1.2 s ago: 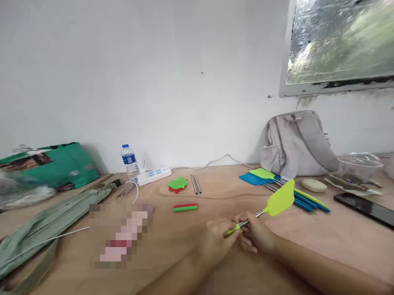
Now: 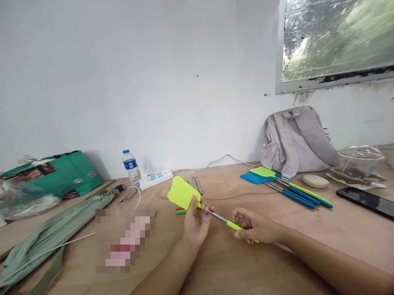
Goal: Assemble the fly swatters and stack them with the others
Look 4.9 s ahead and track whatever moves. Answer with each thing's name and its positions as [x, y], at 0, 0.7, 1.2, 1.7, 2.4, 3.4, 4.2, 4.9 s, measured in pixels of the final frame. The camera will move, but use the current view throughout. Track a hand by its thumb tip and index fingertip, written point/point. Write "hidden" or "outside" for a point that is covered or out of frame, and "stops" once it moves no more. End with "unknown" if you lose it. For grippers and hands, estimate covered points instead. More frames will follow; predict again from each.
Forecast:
yellow-green telescopic fly swatter: [211, 212] [203, 218] [206, 216] [223, 195] [236, 210] [241, 215] [236, 216] [224, 207]
left hand: [195, 195]/[199, 203] [181, 201]/[192, 223] [187, 198]/[197, 219] [200, 196]/[197, 188] [215, 207]/[215, 205] [233, 227]/[239, 229] [225, 216]/[228, 211] [213, 209]/[210, 209]
right hand: [235, 237]/[236, 225] [228, 234]/[241, 242] [225, 227]/[227, 237] [244, 203]/[238, 203] [237, 211]/[235, 212] [237, 216]/[235, 216] [234, 218]/[230, 212] [238, 209]/[237, 207]

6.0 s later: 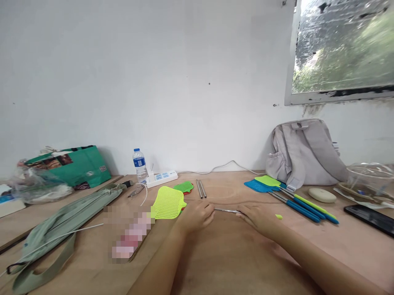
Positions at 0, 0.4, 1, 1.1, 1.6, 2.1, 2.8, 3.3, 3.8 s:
yellow-green telescopic fly swatter: [219, 210] [210, 205] [200, 207] [201, 212] [197, 204] [206, 204] [209, 204] [212, 203] [219, 204]
left hand: [213, 213]/[209, 214] [196, 207]/[193, 209] [223, 218]/[224, 208] [230, 221]/[227, 215] [202, 206]/[202, 206] [190, 202]/[191, 205] [192, 205]/[195, 206] stops
right hand: [238, 215]/[238, 215] [246, 209]/[247, 212] [248, 218]/[249, 221] [248, 218]/[249, 220] [254, 212]/[256, 216] [269, 206]/[273, 211] [275, 204]/[278, 208] unknown

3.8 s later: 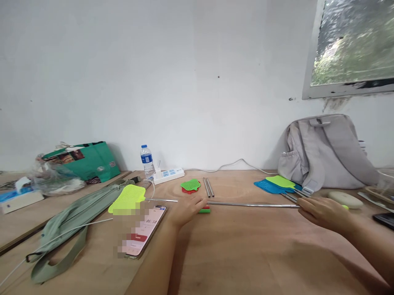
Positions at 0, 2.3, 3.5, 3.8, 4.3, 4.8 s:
yellow-green telescopic fly swatter: [228, 204] [246, 200] [234, 200] [226, 204] [230, 216] [231, 206]
left hand: [200, 203]/[203, 205] [150, 189]/[152, 185] [168, 194]/[166, 193] [179, 196]/[178, 194] [202, 196]/[200, 190] [217, 198]/[217, 194]

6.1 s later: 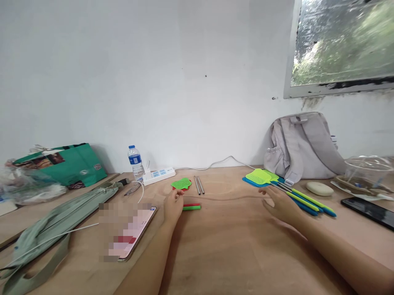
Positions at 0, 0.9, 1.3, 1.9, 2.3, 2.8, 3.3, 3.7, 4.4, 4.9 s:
green fly swatter head: [182, 184] [183, 183] [182, 187] [181, 189] [181, 194] [179, 191] [196, 183] [201, 197] [204, 198] [204, 199]
metal telescopic rod: [201, 185] [202, 185] [212, 188] [223, 185] [229, 185] [232, 181] [244, 185] [243, 192] [239, 194] [238, 196]
left hand: [179, 197]/[183, 194] [172, 198]/[180, 184] [171, 199]/[182, 189] [175, 195]/[180, 191] [183, 196]/[174, 188] [180, 191]/[172, 182] [192, 183]/[190, 181] [199, 192]/[196, 189] [200, 193]/[199, 190] [201, 193]/[199, 191]
right hand: [265, 201]/[259, 195] [203, 202]/[202, 194] [222, 194]/[222, 191] [238, 183]/[236, 184] [243, 178]/[241, 183] [249, 180]/[248, 182] [260, 190]/[261, 193] [258, 194]/[260, 196] [256, 196]/[257, 198] [256, 195]/[256, 198]

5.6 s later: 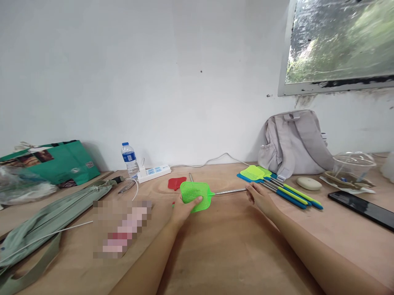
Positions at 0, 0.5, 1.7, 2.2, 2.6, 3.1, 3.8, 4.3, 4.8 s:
green fly swatter head: [196, 196] [206, 201] [202, 198] [200, 177] [247, 147] [279, 174] [285, 192] [278, 192] [270, 201]
metal telescopic rod: [230, 192] [237, 199] [232, 199] [230, 193] [253, 186] [242, 193] [238, 202] [239, 206] [240, 213]
green handle grip: [186, 204] [186, 204] [186, 204] [186, 204] [189, 205] [190, 205] [210, 211] [216, 214] [224, 219]
left hand: [202, 198]/[198, 192] [211, 207]/[209, 200] [207, 201]/[203, 193] [176, 183]/[180, 183] [189, 206]/[193, 205] [190, 208]/[194, 208] [214, 212]/[215, 214] [223, 214]/[227, 212] [228, 221]/[233, 218]
right hand: [246, 185]/[249, 193] [248, 192]/[255, 203] [241, 191]/[248, 206] [235, 199]/[231, 197] [247, 184]/[246, 186] [238, 191]/[241, 194] [245, 186]/[240, 201] [236, 201]/[234, 206] [232, 210]/[234, 218]

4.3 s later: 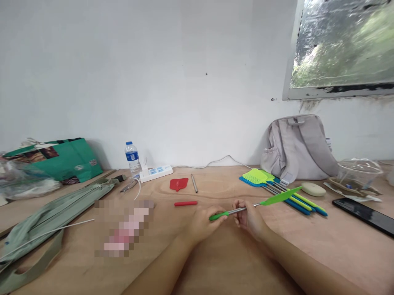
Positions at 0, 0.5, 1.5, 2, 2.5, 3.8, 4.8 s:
green fly swatter head: [281, 197] [272, 205] [253, 174] [274, 191] hidden [233, 164] [174, 194]
metal telescopic rod: [241, 209] [242, 216] [230, 196] [244, 211] [243, 219] [234, 191] [206, 216]
green handle grip: [219, 216] [226, 222] [220, 210] [232, 220] [234, 226] [239, 216] [227, 229]
left hand: [225, 217]/[229, 215] [230, 224]/[235, 221] [221, 206]/[219, 212] [236, 219]/[233, 224] [236, 227]/[236, 232] [217, 200]/[215, 200] [184, 191]/[189, 193]
right hand: [238, 204]/[236, 209] [234, 213]/[236, 221] [247, 190]/[246, 190] [261, 188]/[262, 202] unknown

